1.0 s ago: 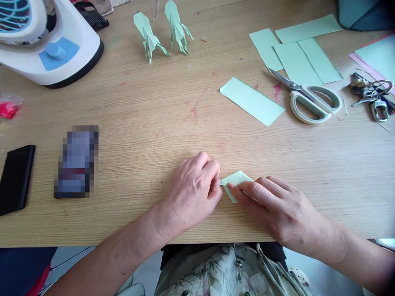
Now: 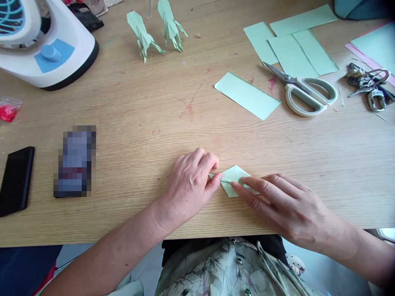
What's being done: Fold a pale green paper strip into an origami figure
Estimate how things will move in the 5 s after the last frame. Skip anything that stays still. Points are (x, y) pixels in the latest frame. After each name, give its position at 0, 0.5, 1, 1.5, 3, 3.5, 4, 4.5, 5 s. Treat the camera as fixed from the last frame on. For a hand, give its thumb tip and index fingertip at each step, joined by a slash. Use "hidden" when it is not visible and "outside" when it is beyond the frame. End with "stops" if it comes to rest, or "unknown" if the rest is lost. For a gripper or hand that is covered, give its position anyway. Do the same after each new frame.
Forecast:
left hand: (218, 172)/(214, 172) (219, 171)/(215, 173) (218, 170)/(216, 176) (229, 177)/(227, 181) (222, 173)/(220, 180) (222, 171)/(220, 179) (222, 172)/(219, 179) (218, 172)/(219, 177) (219, 171)/(219, 176)
right hand: (259, 201)/(240, 188) (256, 198)/(236, 190) (255, 196)/(240, 183) (253, 195)/(239, 183) (257, 197)/(236, 184) (257, 198)/(233, 187) (253, 196)/(232, 184) (255, 199)/(232, 186) (255, 199)/(237, 185)

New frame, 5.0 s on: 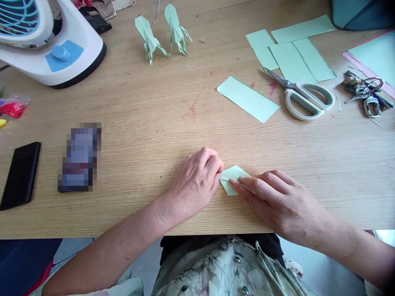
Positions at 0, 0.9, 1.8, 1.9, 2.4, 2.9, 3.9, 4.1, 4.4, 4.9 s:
pale green kite-shaped folded paper: (233, 178) (230, 180) (233, 178) (228, 178) (210, 173) (210, 169) (209, 169) (208, 169) (208, 169) (202, 177)
left hand: (219, 171)/(219, 176) (206, 175)/(219, 176) (215, 171)/(217, 176) (215, 167)/(213, 171) (201, 155)/(193, 139) (209, 157)/(196, 167) (213, 161)/(198, 165) (214, 161)/(196, 165) (212, 159)/(196, 165) (205, 153)/(191, 168)
right hand: (253, 198)/(236, 185) (237, 179)/(230, 171) (228, 179)/(230, 176) (223, 178)/(227, 176) (198, 178)/(197, 188) (197, 173)/(204, 188) (196, 178)/(210, 191) (198, 176)/(208, 193) (197, 175)/(203, 192) (192, 185)/(208, 199)

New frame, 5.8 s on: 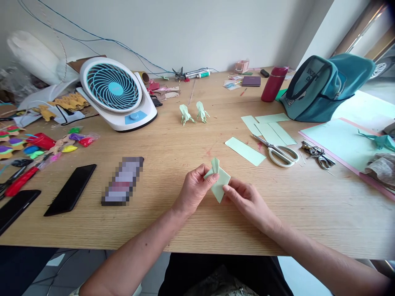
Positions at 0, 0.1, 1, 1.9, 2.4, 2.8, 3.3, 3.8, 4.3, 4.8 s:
pale green kite-shaped folded paper: (218, 181) (217, 180) (222, 188) (221, 185) (222, 188) (223, 188) (221, 185) (220, 187) stops
left hand: (220, 174)/(210, 183) (219, 172)/(210, 182) (226, 180)/(220, 189) (224, 175)/(219, 181) (229, 186)/(224, 177) (228, 182)/(215, 184) (225, 178)/(215, 184) (224, 177)/(216, 182) (222, 175)/(219, 180) (219, 174)/(220, 181)
right hand: (222, 186)/(223, 195) (239, 179)/(235, 181) (261, 187)/(251, 176) (225, 179)/(227, 181) (224, 182)/(228, 184) (225, 182)/(226, 182) (220, 183)/(224, 184) (216, 185)/(222, 191) (215, 186)/(225, 192) (217, 188)/(228, 192)

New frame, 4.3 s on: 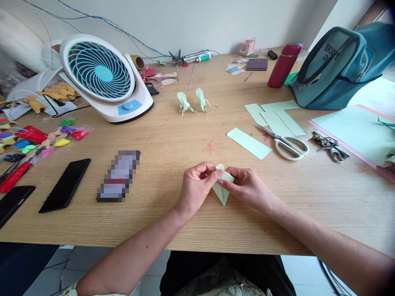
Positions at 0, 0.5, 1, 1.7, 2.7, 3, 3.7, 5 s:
pale green kite-shaped folded paper: (223, 185) (224, 186) (224, 185) (223, 189) (222, 191) (223, 192) (223, 193) (228, 194)
right hand: (216, 182)/(227, 188) (219, 184)/(230, 188) (218, 183)/(227, 189) (216, 183)/(226, 190) (224, 172)/(227, 174) (224, 173)/(227, 175) (223, 174)/(227, 175) (225, 170)/(228, 174)

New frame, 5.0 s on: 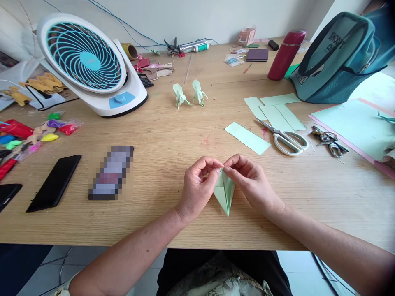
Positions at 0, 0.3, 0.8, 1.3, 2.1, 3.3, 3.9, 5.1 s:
pale green kite-shaped folded paper: (225, 191) (224, 189) (222, 192) (223, 190) (221, 211) (222, 177) stops
left hand: (220, 169)/(222, 169) (222, 169)/(221, 170) (220, 170)/(223, 174) (221, 167)/(219, 175) (217, 180)/(214, 182) (205, 163)/(208, 167) (206, 162)/(209, 167) (205, 160)/(206, 164)
right hand: (222, 167)/(225, 171) (221, 170)/(226, 171) (221, 169)/(224, 172) (223, 170)/(227, 173) (230, 168)/(228, 165) (220, 174)/(217, 189) (214, 182)/(223, 200) (224, 169)/(223, 189)

